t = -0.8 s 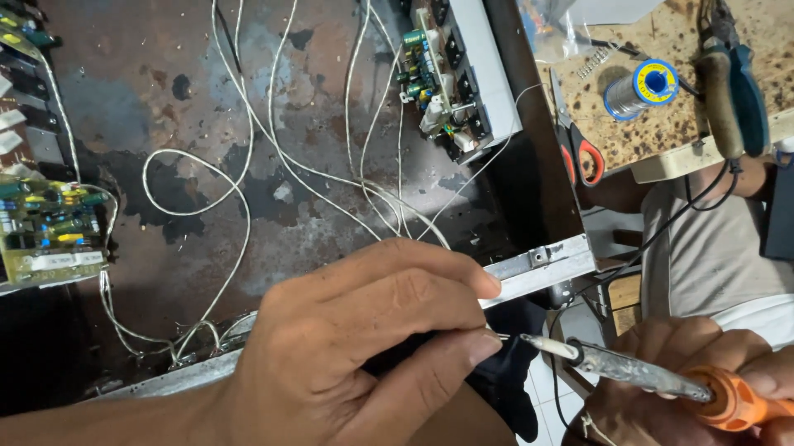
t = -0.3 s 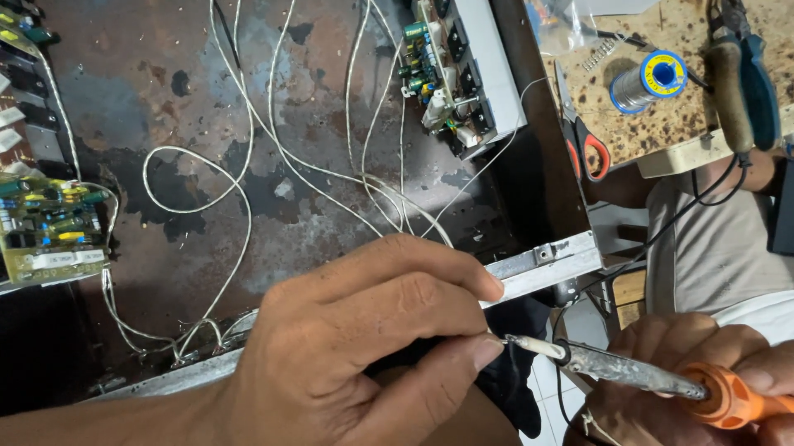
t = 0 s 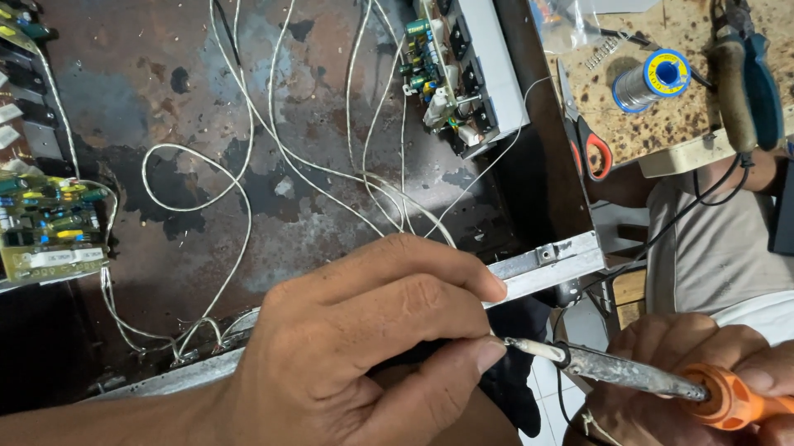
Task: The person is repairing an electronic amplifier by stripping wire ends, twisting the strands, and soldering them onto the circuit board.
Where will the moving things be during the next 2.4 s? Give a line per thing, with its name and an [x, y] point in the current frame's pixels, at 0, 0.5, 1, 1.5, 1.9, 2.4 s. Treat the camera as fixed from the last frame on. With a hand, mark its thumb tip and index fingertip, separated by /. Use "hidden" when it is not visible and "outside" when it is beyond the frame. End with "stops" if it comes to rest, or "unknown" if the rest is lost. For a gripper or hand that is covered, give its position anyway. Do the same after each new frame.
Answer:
right hand: [756, 429]/[709, 379] [758, 430]/[707, 382] [774, 426]/[721, 381] [769, 421]/[733, 382] [778, 422]/[734, 383] [781, 420]/[733, 387]

